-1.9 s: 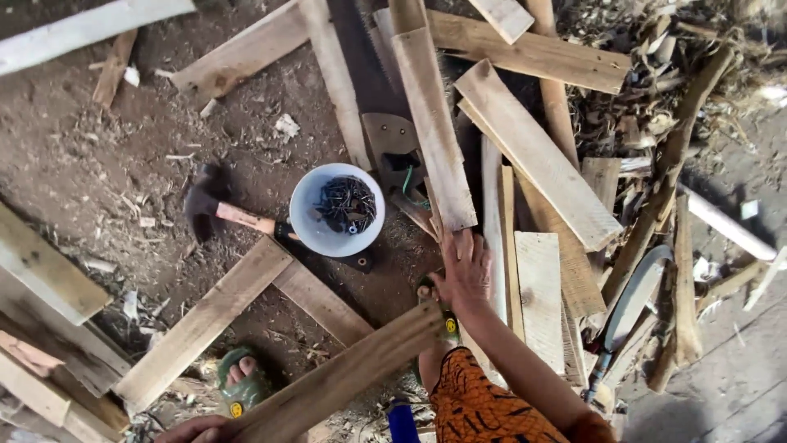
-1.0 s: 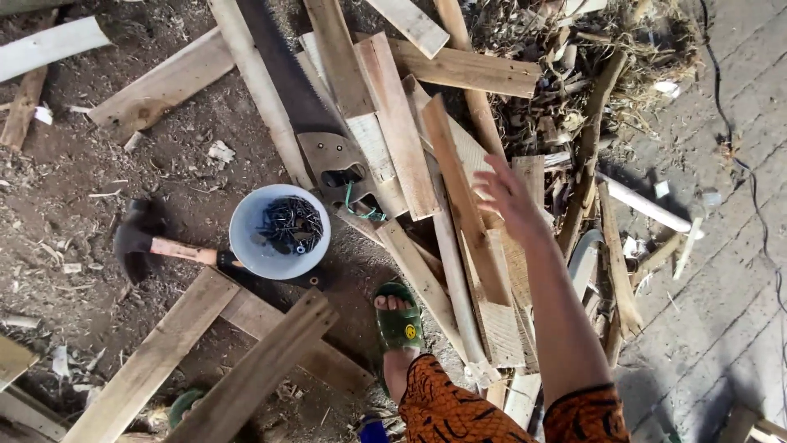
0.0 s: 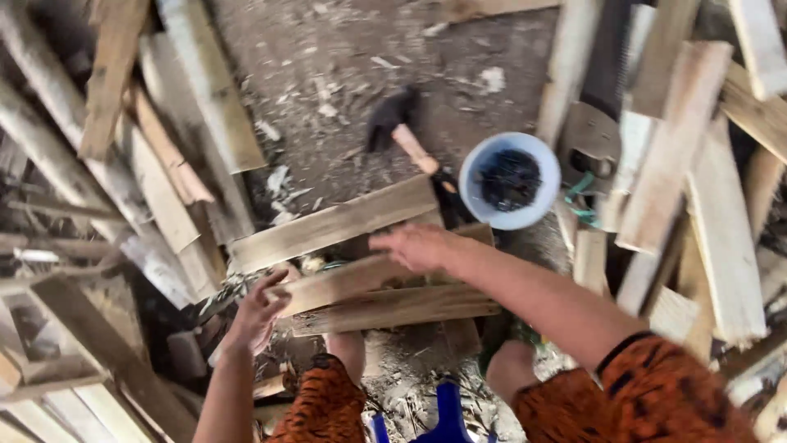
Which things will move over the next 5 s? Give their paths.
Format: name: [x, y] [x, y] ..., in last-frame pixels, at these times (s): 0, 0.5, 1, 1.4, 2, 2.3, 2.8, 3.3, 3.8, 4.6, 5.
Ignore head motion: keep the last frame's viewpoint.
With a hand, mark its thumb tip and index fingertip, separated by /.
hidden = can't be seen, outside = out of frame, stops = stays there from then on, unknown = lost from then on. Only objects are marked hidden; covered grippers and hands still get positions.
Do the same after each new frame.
narrow pale wooden plank with nail holes: [393, 308] [393, 308] [393, 308] [393, 308] [393, 308] [393, 308] [393, 308] [380, 299] [357, 267] [360, 311] [372, 340]
reddish-brown wooden plank with a knot: [375, 271] [346, 254] [356, 253] [348, 251] [342, 241] [350, 239] [348, 241] [329, 241] stops
left hand: [290, 301]/[284, 271] [255, 280]/[240, 274] [252, 284]/[239, 276] [253, 272]/[235, 263] [256, 263]/[228, 253] [266, 270]/[231, 266] [251, 262]/[230, 261] [355, 317]/[353, 276] [331, 299]/[322, 264] [291, 372]/[298, 348] [305, 360]/[317, 343]
right hand: [398, 254]/[370, 237] [452, 242]/[463, 216] [446, 232]/[446, 210] [451, 234]/[451, 212] [448, 240]/[454, 213] [445, 241]/[452, 214] [444, 243]/[450, 217] [461, 269]/[456, 248] [460, 261]/[472, 252] [522, 311]/[502, 288] [493, 284]/[490, 254]

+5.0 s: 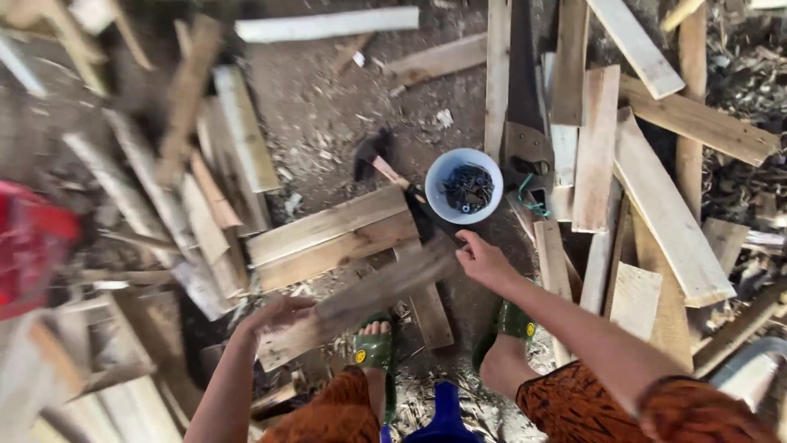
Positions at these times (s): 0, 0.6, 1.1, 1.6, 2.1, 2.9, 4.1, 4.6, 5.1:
narrow pale wooden plank with nail holes: [359, 302] [346, 266] [341, 266] [338, 271] [339, 266] [343, 266] [341, 265] [336, 264] [343, 268]
left hand: [305, 317]/[316, 308] [300, 267]/[300, 257] [259, 283]/[250, 275] [256, 285]/[243, 282] [255, 283]/[245, 276] [302, 279]/[277, 257] [265, 279]/[249, 271] [266, 280]/[247, 272] [253, 276]/[247, 279]
right hand: [458, 255]/[459, 235] [424, 249]/[428, 239] [415, 250]/[417, 239] [417, 253]/[416, 245] [415, 248]/[414, 235] [408, 249]/[414, 228] [415, 244]/[414, 222] [412, 247]/[415, 231] [411, 251]/[415, 235]

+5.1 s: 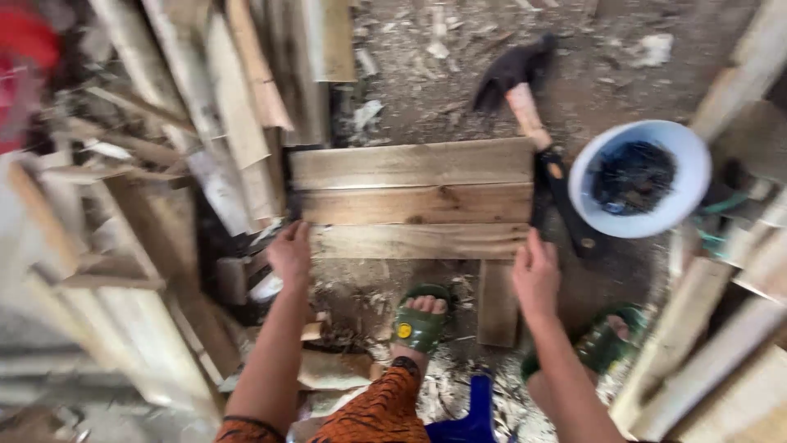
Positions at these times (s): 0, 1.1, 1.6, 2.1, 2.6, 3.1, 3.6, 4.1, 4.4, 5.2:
narrow pale wooden plank with nail holes: [418, 241] [472, 268] [472, 268] [472, 268] [506, 293] outside outside stops
reddish-brown wooden plank with a knot: [416, 204] [416, 204] [416, 204] [416, 204] [416, 204] [416, 204] [416, 204] [416, 204] [416, 204] [422, 224]
left hand: [308, 224]/[299, 225] [373, 296]/[376, 277] unknown
right hand: [519, 252]/[529, 231] outside [706, 402]/[690, 363] [577, 255]/[578, 238] [571, 305]/[566, 290] outside/[784, 363] [555, 239]/[559, 206] [543, 238]/[546, 205] [549, 236]/[551, 203] [536, 237]/[543, 209]

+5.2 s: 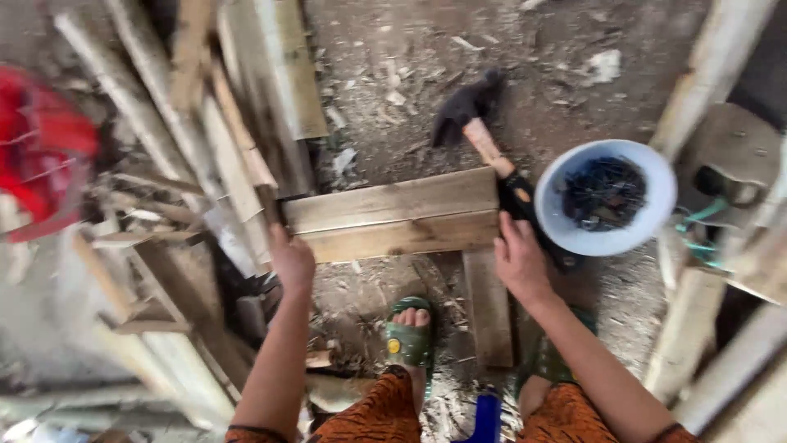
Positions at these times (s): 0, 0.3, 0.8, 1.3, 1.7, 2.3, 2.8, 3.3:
reddish-brown wooden plank with a knot: [396, 237] [411, 236] [413, 238] [411, 237] [416, 240] [426, 238] stops
left hand: [295, 242]/[287, 228] [316, 235]/[303, 231] [314, 236]/[297, 227] [316, 235]/[296, 223] [319, 235]/[296, 223] [486, 275]/[498, 250] [493, 316]/[503, 295] [492, 316]/[502, 295]
right hand: [496, 242]/[501, 215] [511, 242]/[516, 211] [513, 244]/[519, 209] [513, 245]/[520, 209] [516, 246]/[522, 211] [680, 210]/[662, 187] [631, 195]/[622, 185] [677, 231]/[656, 187]

